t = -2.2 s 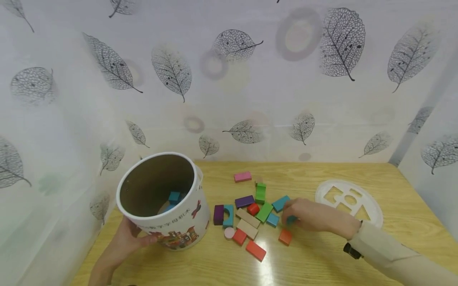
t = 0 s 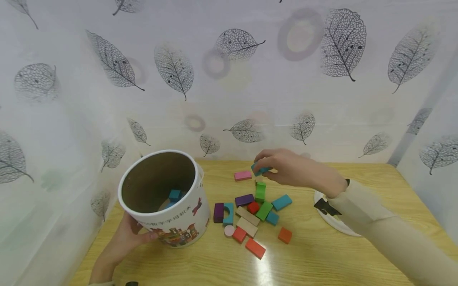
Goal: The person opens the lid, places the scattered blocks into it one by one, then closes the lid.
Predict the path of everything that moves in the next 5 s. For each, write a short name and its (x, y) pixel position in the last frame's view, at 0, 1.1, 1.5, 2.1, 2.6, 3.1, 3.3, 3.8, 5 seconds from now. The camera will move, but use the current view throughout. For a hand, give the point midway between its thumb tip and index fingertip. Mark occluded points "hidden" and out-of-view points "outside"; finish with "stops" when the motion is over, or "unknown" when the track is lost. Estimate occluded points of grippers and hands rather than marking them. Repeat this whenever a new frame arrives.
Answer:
teal arch block: (260, 169) (200, 166) (184, 170) (171, 169) (172, 169) (171, 171) hidden hidden hidden
right hand: (259, 176) (196, 173) (181, 176) (168, 174) (169, 175) (164, 176) (164, 173) (224, 153) (284, 241)

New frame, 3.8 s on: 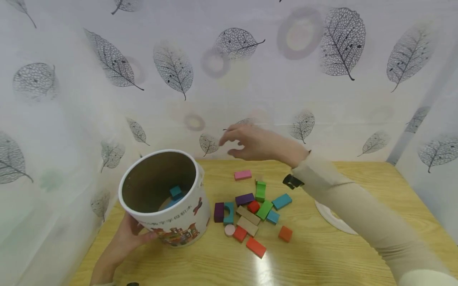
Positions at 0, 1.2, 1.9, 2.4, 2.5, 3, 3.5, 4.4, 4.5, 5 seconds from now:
orange square block: (286, 234) (288, 236) (287, 237) (288, 236) (288, 234) (288, 225) (286, 213) (260, 180) (254, 174) (229, 160)
right hand: (224, 152) (285, 240) (282, 244) (282, 241) (283, 239) (283, 230) (282, 219) (257, 187) (252, 183) (224, 168)

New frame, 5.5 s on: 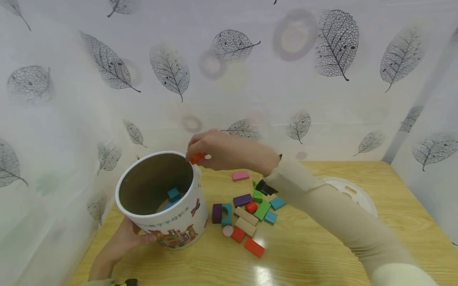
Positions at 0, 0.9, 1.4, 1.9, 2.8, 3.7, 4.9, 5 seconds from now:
orange square block: (198, 158) (165, 178) (162, 179) hidden hidden hidden hidden hidden
right hand: (192, 166) (162, 183) (158, 184) (160, 182) (247, 170) (278, 209) (276, 212) (275, 212)

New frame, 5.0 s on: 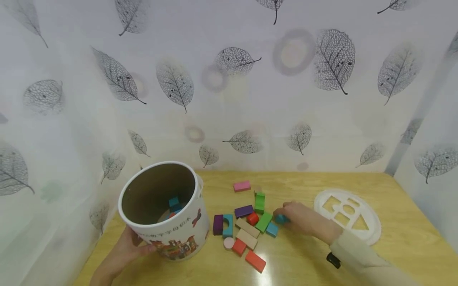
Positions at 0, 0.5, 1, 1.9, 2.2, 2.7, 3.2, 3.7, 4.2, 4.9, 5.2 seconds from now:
teal rectangular block: (282, 218) (283, 219) (282, 203) (277, 187) (270, 184) (244, 175) (208, 178) (180, 183) (164, 191) hidden hidden
right hand: (277, 223) (279, 223) (278, 205) (275, 188) (267, 186) (241, 176) (207, 179) (178, 186) (162, 193) (184, 176) (226, 167)

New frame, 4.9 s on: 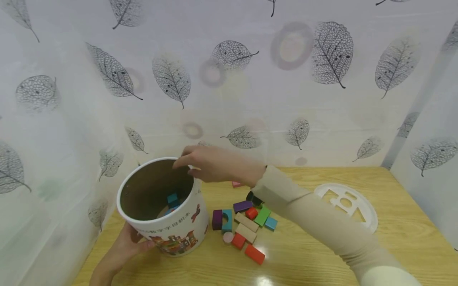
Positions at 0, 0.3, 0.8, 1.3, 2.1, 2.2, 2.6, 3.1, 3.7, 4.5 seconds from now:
green arch block: (258, 198) (258, 198) (258, 198) (258, 200) (268, 196) (273, 199) (277, 202) (276, 204) (279, 204) (271, 179)
right hand: (182, 172) (224, 163) (254, 196) (256, 205) (275, 202) (279, 204) (278, 203) (274, 208) (277, 207) (269, 182)

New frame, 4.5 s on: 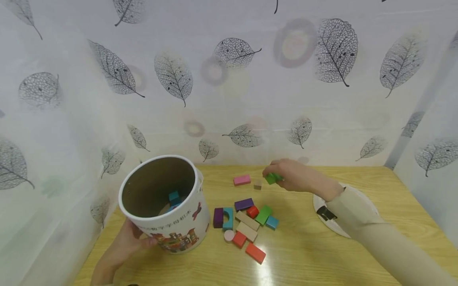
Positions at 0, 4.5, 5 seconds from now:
red rectangular block: (255, 253) (253, 252) (264, 241)
right hand: (271, 181) (249, 254) (262, 244)

